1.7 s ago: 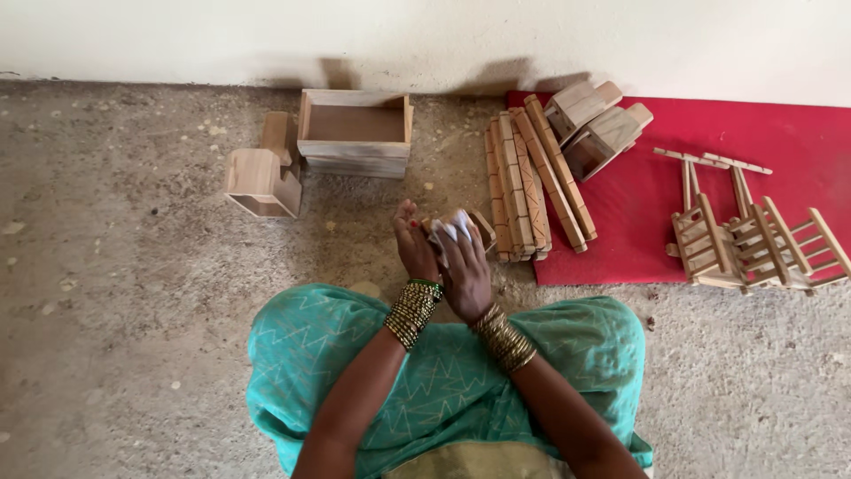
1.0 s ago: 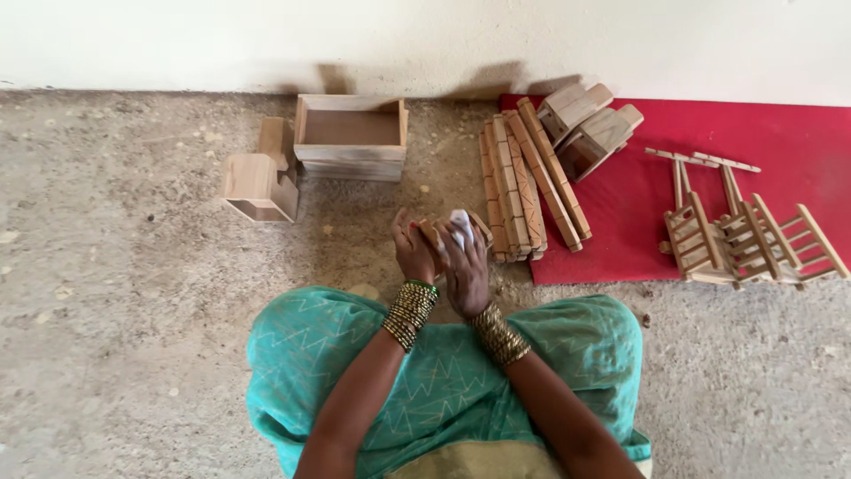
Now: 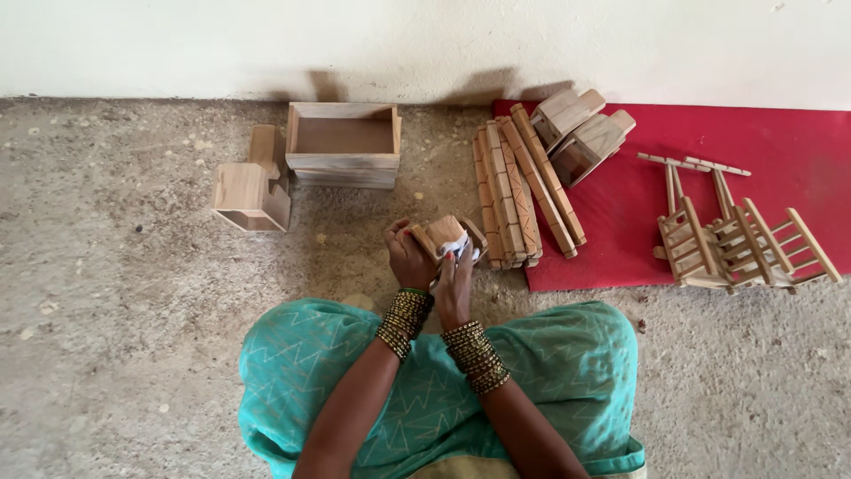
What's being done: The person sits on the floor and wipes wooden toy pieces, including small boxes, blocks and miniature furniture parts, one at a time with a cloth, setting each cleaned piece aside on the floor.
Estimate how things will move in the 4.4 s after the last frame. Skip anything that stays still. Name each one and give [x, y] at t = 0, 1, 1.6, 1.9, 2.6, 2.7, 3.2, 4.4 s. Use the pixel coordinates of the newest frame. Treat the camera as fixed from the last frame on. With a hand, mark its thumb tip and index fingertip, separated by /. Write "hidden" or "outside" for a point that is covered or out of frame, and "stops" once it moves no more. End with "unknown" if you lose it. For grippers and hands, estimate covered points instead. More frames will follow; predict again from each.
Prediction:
white wiping cloth: [453, 250] [440, 272] [450, 260] [498, 243] [393, 235] [388, 234] [530, 211] [434, 256]
wooden toy truck cab: [445, 242] [440, 243] [439, 240] [417, 241] [413, 237] [413, 239] [417, 237] [444, 227]
left hand: [404, 229]/[407, 221] [396, 211]/[403, 207] [394, 203]/[404, 200] [367, 205]/[378, 205] [355, 211]/[364, 213] [350, 211]/[359, 213] [354, 207]/[365, 208] [386, 204]/[409, 213]
right hand: [452, 248]/[464, 231] [463, 245]/[457, 236] [450, 249]/[458, 236] [515, 234]/[519, 234] [405, 242]/[406, 220] [392, 234]/[396, 217] [524, 195]/[521, 187] [426, 256]/[437, 240]

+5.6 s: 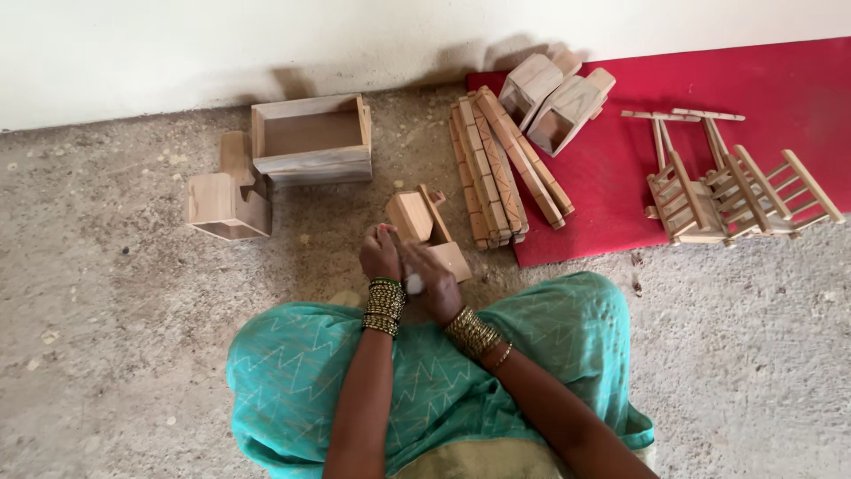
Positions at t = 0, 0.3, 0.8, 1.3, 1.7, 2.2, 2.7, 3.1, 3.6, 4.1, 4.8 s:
white wiping cloth: [414, 282] [463, 245] [481, 232] [495, 236] [481, 238] [488, 249] [486, 254] [451, 251] [540, 173] [580, 135] [494, 228]
wooden toy truck cab: [428, 239] [425, 247] [435, 248] [423, 235] [142, 166] [144, 201] [171, 195] [164, 202] stops
wooden toy truck cab: [569, 112] [569, 112] [569, 112] [569, 112] [569, 112] [569, 112] [569, 112] [569, 112] [569, 112] [585, 108] [474, 179]
left hand: [383, 221]/[392, 226] [396, 217]/[404, 225] [428, 227]/[414, 239] [391, 210]/[398, 233] [211, 185]/[194, 203] [193, 211]/[178, 231] [209, 192]/[196, 197] [239, 188]/[185, 171] [412, 283]/[396, 268] [403, 278]/[391, 263] [447, 253]/[423, 201]
right hand: [410, 272]/[407, 250] [455, 237]/[459, 222] [482, 221]/[473, 217] [503, 213]/[492, 219] [489, 212]/[485, 223] [493, 226]/[488, 234] [487, 231]/[483, 238] [430, 249]/[433, 252] [549, 152]/[534, 149] [601, 110]/[590, 109] [508, 206]/[506, 201]

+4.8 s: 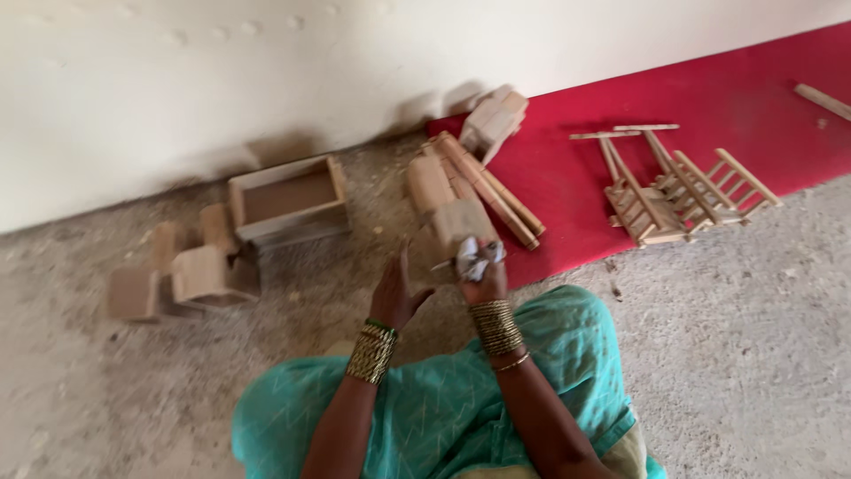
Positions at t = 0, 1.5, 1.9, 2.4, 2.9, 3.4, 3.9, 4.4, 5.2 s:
white wiping cloth: [475, 258] [430, 231] [459, 279] [439, 289] [445, 284] [439, 290] [407, 273] [428, 269] [390, 278]
wooden toy truck cab: [447, 216] [402, 256] [403, 254] [383, 261] [385, 259] [383, 261] [372, 267] [376, 269] [409, 267]
left hand: [434, 289]/[403, 243] [433, 301]/[400, 245] [435, 292]/[413, 238] [415, 283]/[405, 267] [428, 283]/[424, 270] [420, 292]/[410, 267] [411, 298]/[391, 255] [403, 307]/[393, 268] [364, 278]/[380, 272]
right hand: [484, 236]/[481, 231] [418, 236]/[422, 230] [445, 269]/[437, 262] [437, 287]/[422, 270] [443, 282]/[434, 268] [441, 286]/[427, 273] [398, 275]/[397, 253] [418, 268]/[417, 266] [415, 293]/[411, 260]

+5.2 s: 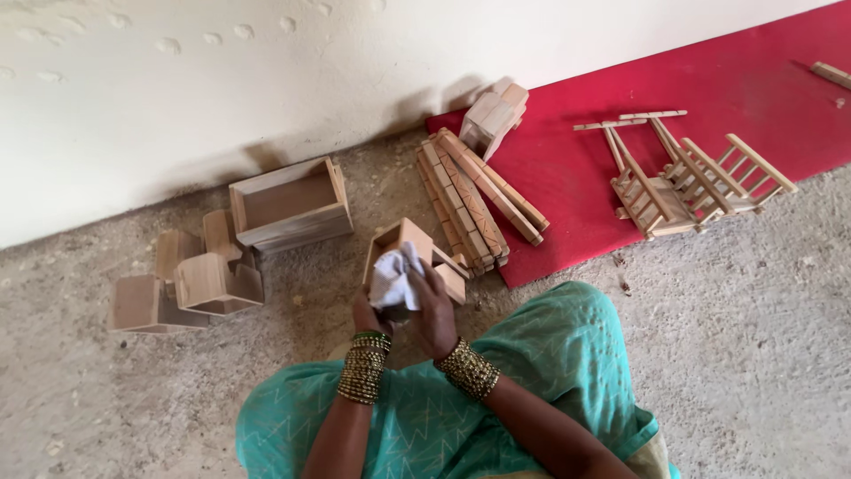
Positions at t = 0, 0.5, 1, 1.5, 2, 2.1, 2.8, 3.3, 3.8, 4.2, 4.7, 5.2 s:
white wiping cloth: [394, 278] [441, 221] [447, 256] [440, 253] [444, 267] [442, 263] [488, 231] [451, 265] [456, 276] [467, 284] [446, 291] [422, 284]
wooden toy truck cab: [412, 266] [409, 271] [408, 267] [410, 262] [414, 280] [414, 282] [430, 267] [235, 261] [57, 355] [111, 319] [118, 308] [87, 308]
left hand: [368, 278]/[384, 272] [378, 276]/[387, 286] [375, 275]/[385, 275] [387, 269]/[385, 267] [445, 292]/[421, 298] [443, 294]/[420, 301] [400, 273]/[400, 294] [181, 349]/[191, 317] [8, 437]/[17, 430] [38, 373]/[80, 350] [80, 320]/[78, 335] [223, 258]/[215, 253]
right hand: [419, 293]/[414, 260] [440, 218]/[435, 207] [430, 255]/[446, 237] [417, 276]/[433, 244] [424, 268]/[424, 244] [431, 261]/[430, 242] [466, 231]/[461, 243] [441, 256]/[444, 275] [446, 267]/[455, 285] [458, 277]/[472, 293] [436, 298]/[447, 299] [426, 289]/[420, 271]

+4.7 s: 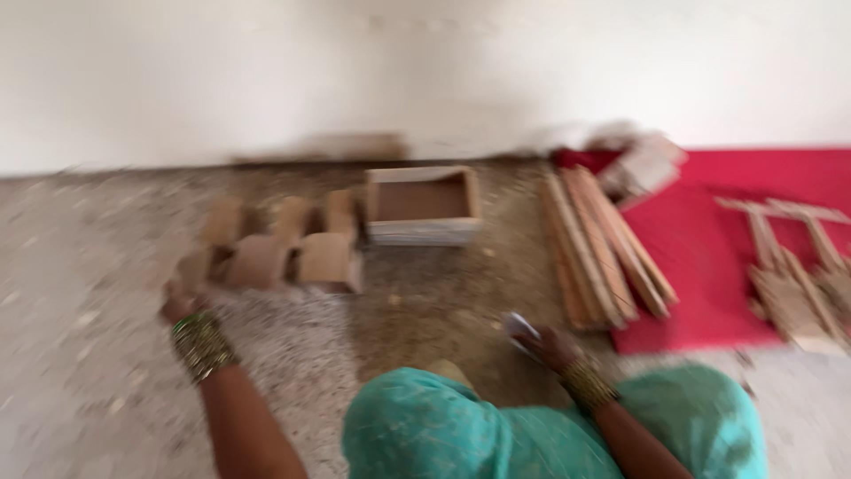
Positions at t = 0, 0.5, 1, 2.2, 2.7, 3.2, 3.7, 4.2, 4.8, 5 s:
white wiping cloth: [520, 329] [503, 315] [601, 204] [561, 303] [536, 308] [503, 269] [502, 272] [514, 317] [512, 304] [538, 297]
wooden toy truck cab: [641, 169] [641, 169] [641, 169] [533, 263] [502, 284] [496, 282] [499, 284] [505, 287] [541, 295] [535, 297]
left hand: [177, 253]/[167, 265] [331, 234]/[322, 227] [450, 289]/[445, 283] [512, 315]/[497, 265] [500, 336]/[481, 271] [506, 337]/[475, 281] [497, 334]/[475, 282] [496, 324]/[489, 272] [504, 321]/[489, 279] [498, 325]/[486, 279]
right hand: [509, 333]/[517, 337] [506, 322]/[505, 301] [599, 198]/[587, 200] [553, 286]/[546, 283] [524, 314]/[537, 307] [489, 272]/[504, 234] [493, 286]/[507, 263] [506, 307]/[500, 297] [510, 309]/[508, 281] [523, 294]/[533, 278]

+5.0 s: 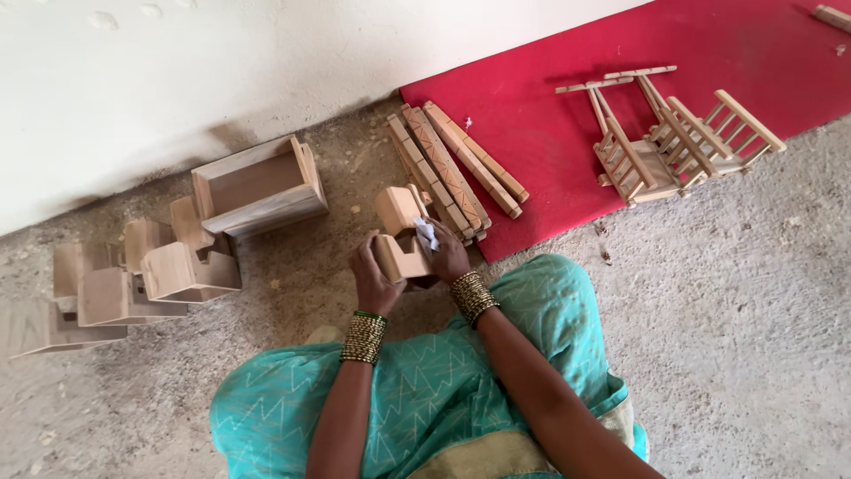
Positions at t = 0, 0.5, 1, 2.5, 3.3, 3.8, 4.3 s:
white wiping cloth: [425, 234] [426, 239] [409, 261] [420, 229] [440, 219] [458, 214] [451, 219]
wooden toy truck cab: [406, 237] [392, 238] [383, 243] [377, 253] [398, 249] [286, 238] [16, 421]
left hand: [402, 270]/[372, 234] [384, 263]/[348, 230] [339, 260]/[344, 250] [337, 259]/[341, 243] [415, 248]/[375, 229] [243, 290]/[239, 280] outside
right hand: [411, 235]/[417, 217] [419, 246]/[422, 236] [410, 270]/[406, 264] [401, 241]/[408, 206] [424, 226]/[432, 205] [455, 211]/[458, 196] [452, 221]/[448, 209]

